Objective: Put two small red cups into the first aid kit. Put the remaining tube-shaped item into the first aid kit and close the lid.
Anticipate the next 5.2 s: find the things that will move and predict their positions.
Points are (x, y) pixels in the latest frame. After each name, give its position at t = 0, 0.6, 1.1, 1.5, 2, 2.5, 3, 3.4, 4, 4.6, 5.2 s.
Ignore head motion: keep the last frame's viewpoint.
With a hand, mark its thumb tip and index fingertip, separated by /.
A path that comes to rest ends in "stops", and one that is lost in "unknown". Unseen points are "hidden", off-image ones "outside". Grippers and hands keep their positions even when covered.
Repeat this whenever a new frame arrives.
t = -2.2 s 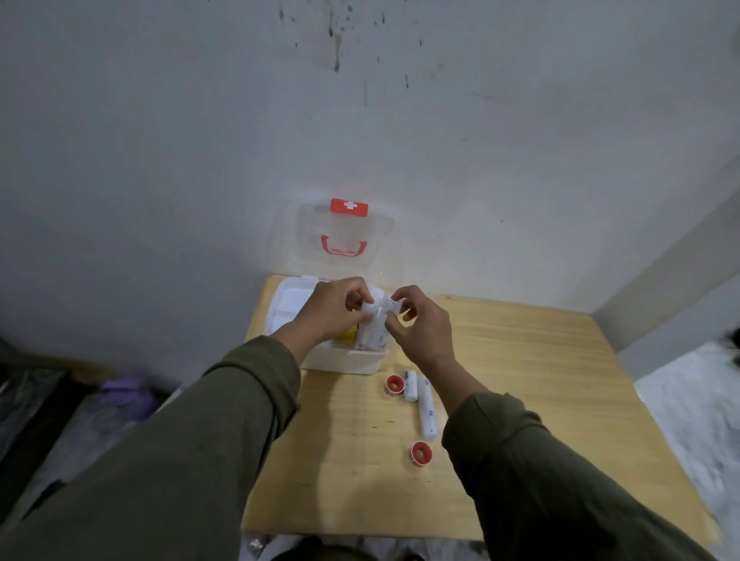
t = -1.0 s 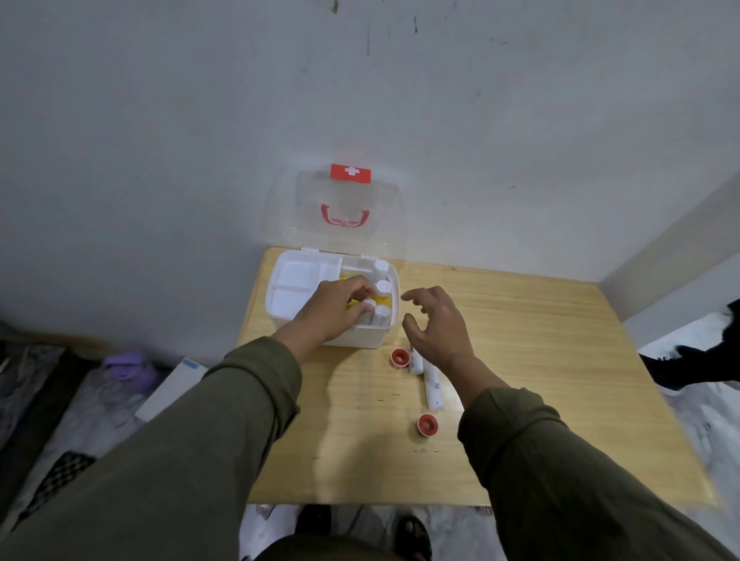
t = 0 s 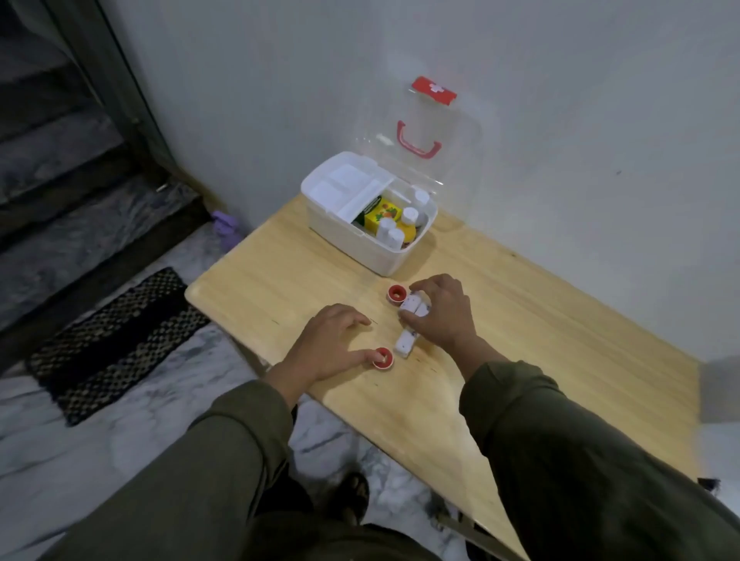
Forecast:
small red and white cup: (383, 359) (383, 351) (377, 335) (363, 275) (341, 184) (328, 141) (346, 162) stops
small red and white cup: (397, 294) (395, 295) (398, 294) (416, 272) (408, 190) (364, 156) (355, 170) (354, 176) stops
left hand: (381, 356)/(370, 323) (388, 364)/(380, 338) (385, 350)/(374, 322) (369, 291)/(358, 263) (345, 196)/(338, 170) (329, 149)/(330, 126) (343, 163)/(348, 149) (346, 169)/(355, 151) (344, 153)/(351, 142) (377, 164)/(381, 155) (404, 287)/(396, 287)
right hand: (401, 309)/(411, 289) (390, 302)/(402, 285) (393, 300)/(405, 286) (408, 280)/(421, 265) (398, 196)/(416, 188) (355, 156)/(377, 153) (347, 170)/(367, 167) (347, 174)/(366, 172) (360, 165)/(378, 160) (425, 209)/(450, 194) (428, 302)/(443, 319)

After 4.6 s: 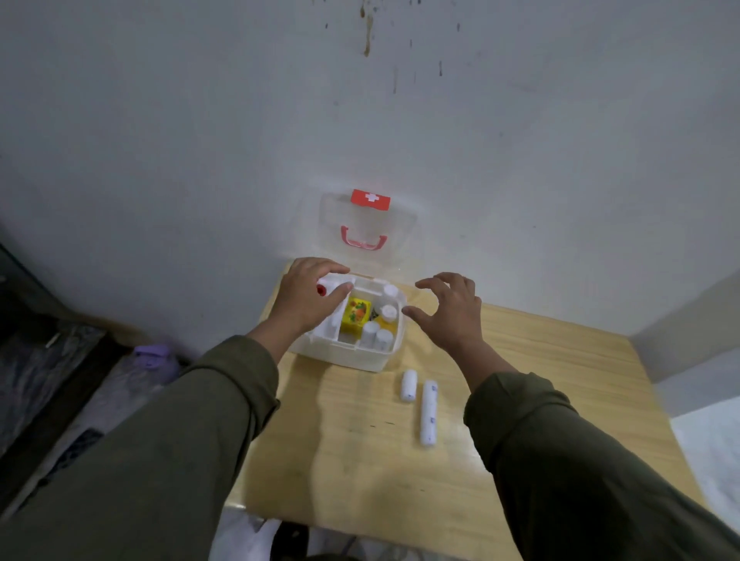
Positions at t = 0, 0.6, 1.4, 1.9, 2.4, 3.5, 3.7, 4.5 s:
short white bandage roll: (409, 385) (409, 385) (409, 384) (399, 384) (345, 339) (296, 316) (298, 309) (298, 309)
long white tube-shaped roll: (429, 412) (429, 412) (435, 415) (451, 389) (425, 328) (324, 309) stops
left hand: (349, 282)/(348, 271) (414, 384)/(405, 386) (413, 389)/(402, 390) (404, 395)/(392, 390) (351, 345)/(339, 338) (288, 311)/(296, 297) (289, 299)/(294, 290) (311, 179)/(313, 192)
right hand: (405, 306)/(418, 284) (435, 386)/(449, 392) (435, 399)/(442, 411) (448, 374)/(456, 389) (415, 313)/(434, 297) (324, 287)/(352, 276) (332, 277)/(358, 270) (377, 207)/(411, 197)

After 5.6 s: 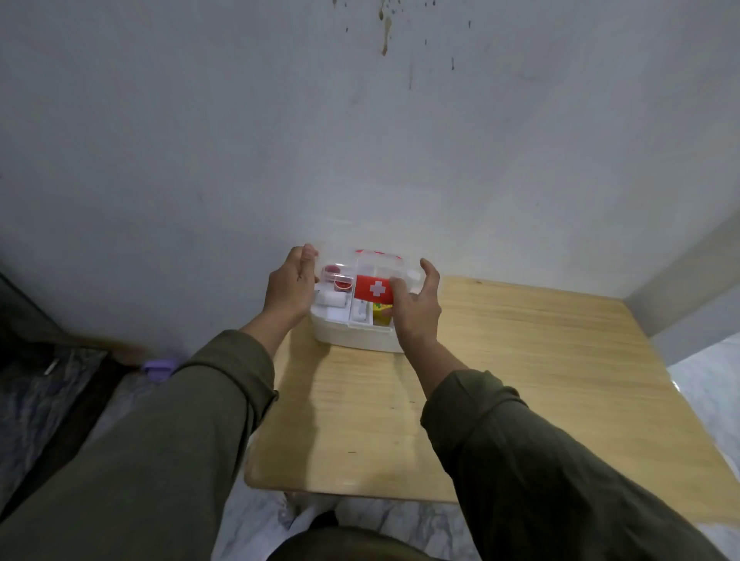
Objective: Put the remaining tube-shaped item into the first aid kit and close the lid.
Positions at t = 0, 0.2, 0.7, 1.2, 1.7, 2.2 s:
white first aid box with clear hinged lid: (364, 303) (367, 302) (370, 302) (373, 302) (369, 279) (369, 268)
left hand: (308, 244)/(315, 252) (310, 266)/(312, 268) (333, 301)/(315, 274) (346, 321)/(338, 273) (346, 295)/(340, 251) (345, 281)/(342, 238)
right hand: (395, 274)/(421, 259) (386, 297)/(414, 280) (373, 333)/(402, 295) (375, 329)/(386, 284) (375, 303)/(385, 260) (374, 291)/(384, 243)

